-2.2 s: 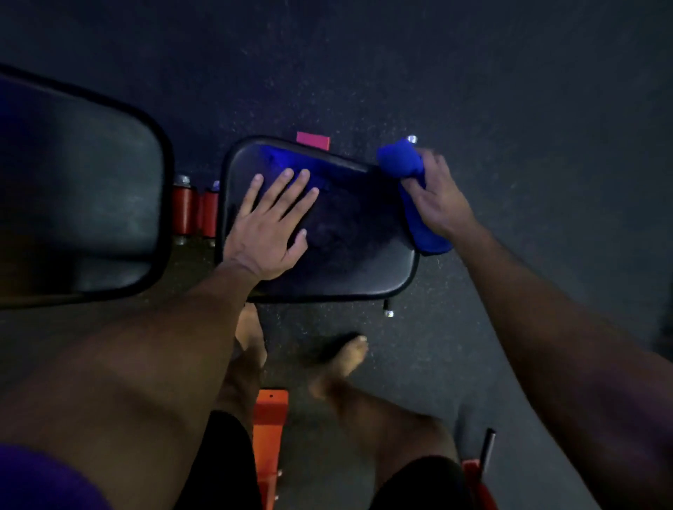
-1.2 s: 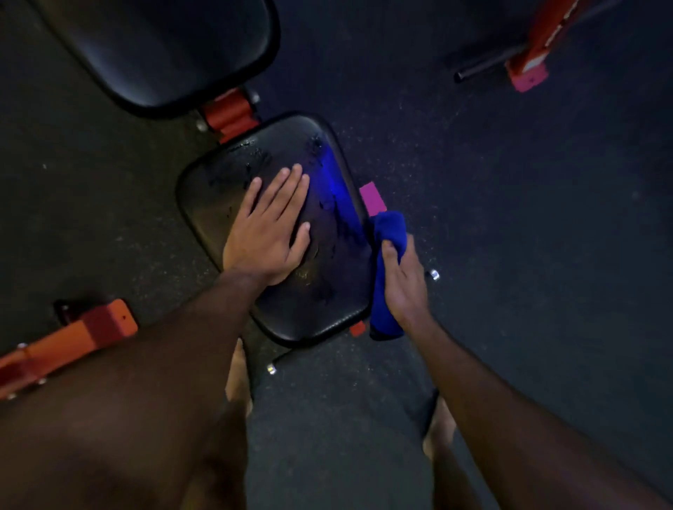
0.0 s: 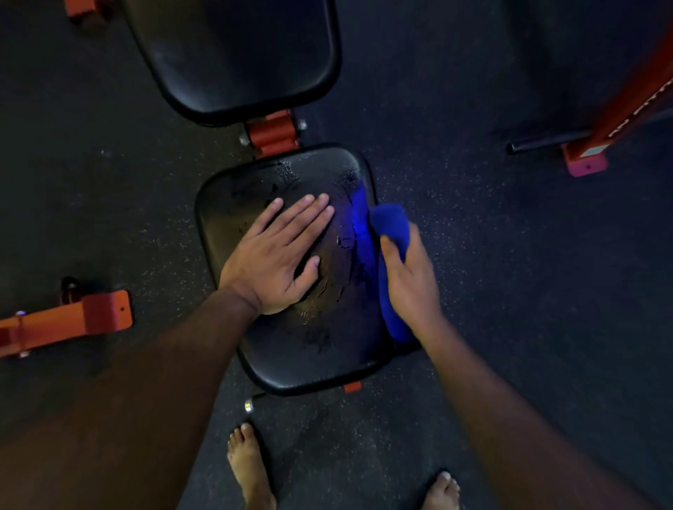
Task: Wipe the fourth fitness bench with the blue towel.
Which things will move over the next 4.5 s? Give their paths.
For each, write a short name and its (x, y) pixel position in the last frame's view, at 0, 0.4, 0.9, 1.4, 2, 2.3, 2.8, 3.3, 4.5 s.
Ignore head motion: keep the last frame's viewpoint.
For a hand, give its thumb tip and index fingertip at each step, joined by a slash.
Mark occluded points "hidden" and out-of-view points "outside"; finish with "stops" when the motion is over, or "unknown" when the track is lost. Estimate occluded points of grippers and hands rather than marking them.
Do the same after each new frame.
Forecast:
blue towel: (392, 271) (366, 162) (393, 332) (356, 155) (364, 208) (342, 170) (330, 171) (244, 189) (290, 167)
left hand: (315, 253)/(323, 202) (315, 254)/(324, 202) (314, 257)/(323, 205) (314, 256)/(322, 205) (285, 246)/(307, 203) (196, 106)/(228, 66) (218, 78)/(252, 41) (219, 77)/(252, 39) (220, 91)/(251, 45)
right hand: (387, 237)/(383, 225) (343, 139)/(346, 143) (390, 297)/(394, 275) (340, 133)/(350, 129) (344, 236)/(371, 191) (327, 156)/(360, 127) (302, 149)/(340, 140) (220, 186)/(240, 167) (236, 187)/(252, 164)

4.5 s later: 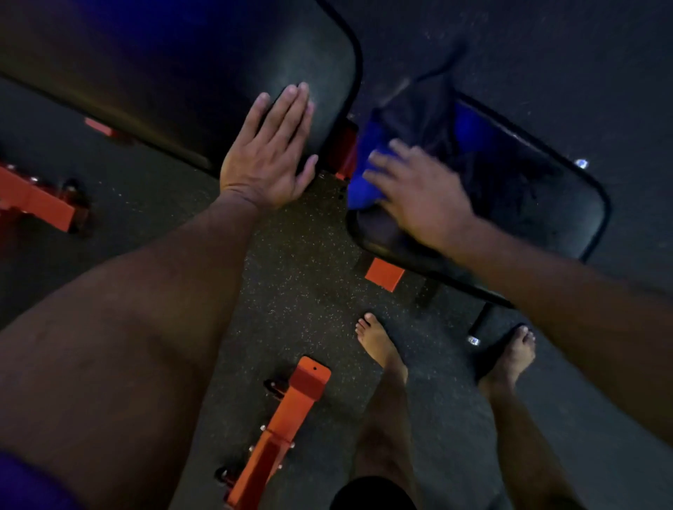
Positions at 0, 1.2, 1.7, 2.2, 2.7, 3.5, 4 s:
blue towel: (405, 152) (486, 284) (505, 192) (577, 195) (545, 264) hidden hidden
left hand: (313, 152)/(306, 95) (443, 191)/(440, 150) stops
right hand: (379, 206)/(371, 180) (471, 291)/(469, 246) (495, 194)/(492, 144) (591, 194)/(593, 154) (563, 290)/(568, 239) unknown

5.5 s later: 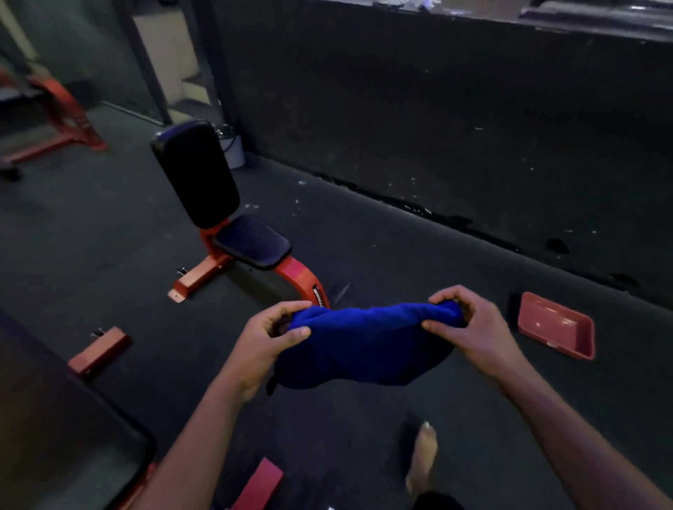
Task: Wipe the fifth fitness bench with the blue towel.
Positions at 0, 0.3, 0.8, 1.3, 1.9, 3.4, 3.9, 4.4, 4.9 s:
blue towel: (366, 343) (321, 270) (260, 188) (223, 164) (181, 139) (184, 105) (191, 135) (228, 130) (209, 113)
left hand: (313, 335)/(315, 308) (252, 272)/(249, 256) (196, 194)/(200, 201) (199, 159)/(191, 145) (161, 119)/(169, 122) (153, 106)/(162, 96) (154, 127)/(174, 118) (185, 118)/(187, 102) (187, 122)/(196, 117)
right hand: (424, 329)/(431, 310) (372, 245)/(371, 224) (304, 165)/(306, 174) (197, 146)/(203, 148) (203, 134)/(202, 137) (212, 102)/(202, 93) (201, 126)/(205, 126) (233, 118)/(232, 121) (206, 104)/(207, 110)

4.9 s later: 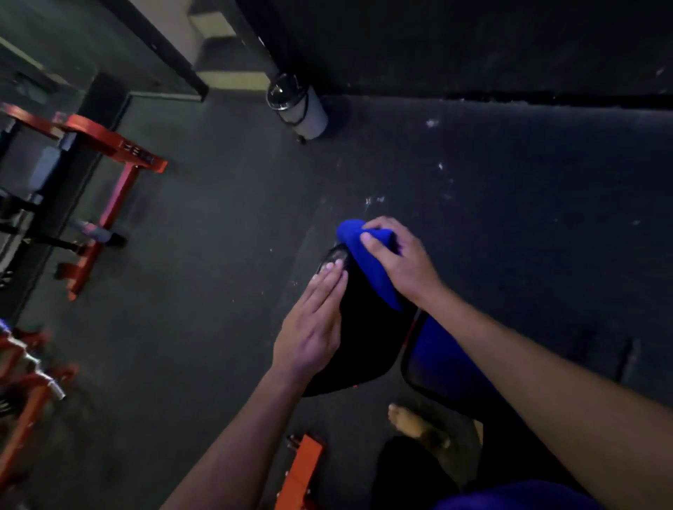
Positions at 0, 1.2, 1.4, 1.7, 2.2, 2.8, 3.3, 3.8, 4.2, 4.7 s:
blue towel: (373, 258) (388, 267) (394, 267) (366, 249) (384, 255) (421, 247) (406, 278) (392, 268) (404, 272) (404, 281)
left hand: (329, 301)/(340, 271) (345, 294)/(342, 255) (344, 295)/(341, 259) (344, 294)/(341, 256) (344, 296)/(344, 254) (366, 267)/(363, 239) stops
right hand: (358, 240)/(357, 240) (371, 249)/(370, 258) (374, 248)/(374, 265) (348, 233)/(345, 248) (365, 234)/(364, 256) (417, 231)/(416, 240) (393, 264)/(397, 272) (383, 260)/(388, 271) (387, 260)/(393, 274) (390, 265)/(399, 278)

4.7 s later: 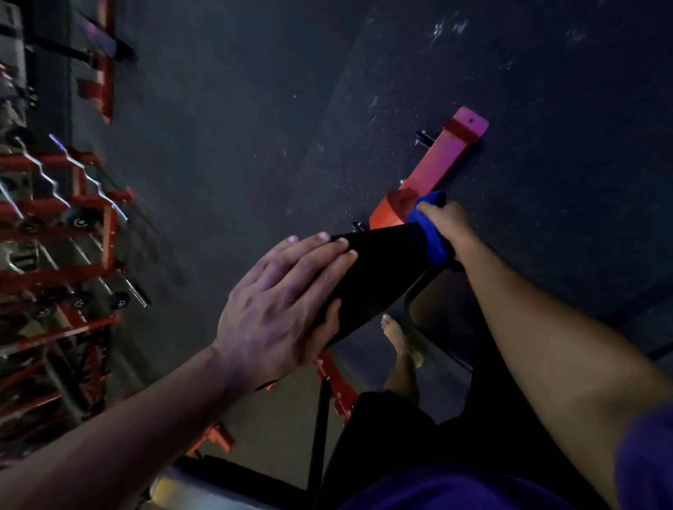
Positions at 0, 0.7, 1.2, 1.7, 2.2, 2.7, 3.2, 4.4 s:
blue towel: (431, 226) (462, 275) (452, 311) (431, 311) (434, 273) (392, 312) (419, 291) (386, 361)
left hand: (332, 290)/(342, 247) (329, 298)/(336, 248) (325, 304)/(337, 268) (321, 370)/(333, 345) (327, 367)/(332, 345) (326, 369)/(333, 345) (327, 369)/(334, 343) (320, 387)/(322, 357)
right hand: (417, 203)/(427, 216) (471, 247)/(470, 245) (475, 306)/(464, 296) (447, 298)/(440, 287) (435, 265)/(441, 259) (405, 306)/(404, 298) (422, 287)/(420, 278) (394, 363)/(399, 356)

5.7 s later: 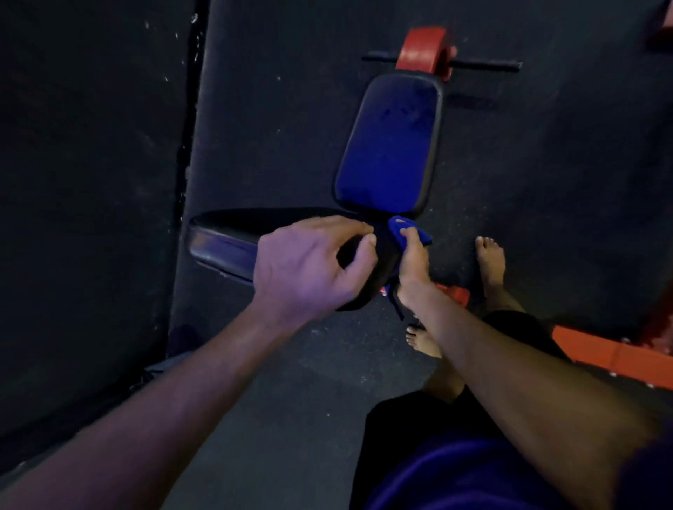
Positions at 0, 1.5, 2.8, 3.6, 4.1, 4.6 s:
blue towel: (406, 240) (413, 246) (389, 265) (385, 300) (388, 238) (276, 277)
left hand: (367, 231)/(368, 229) (361, 229)/(363, 231) (284, 218)/(300, 221) (264, 221)/(284, 214) (273, 290)/(251, 281) (296, 296)/(259, 284)
right hand: (395, 228)/(390, 231) (407, 229)/(395, 235) (388, 240)/(384, 239) (382, 264)/(364, 277) (387, 223)/(360, 209) (320, 327)/(249, 293)

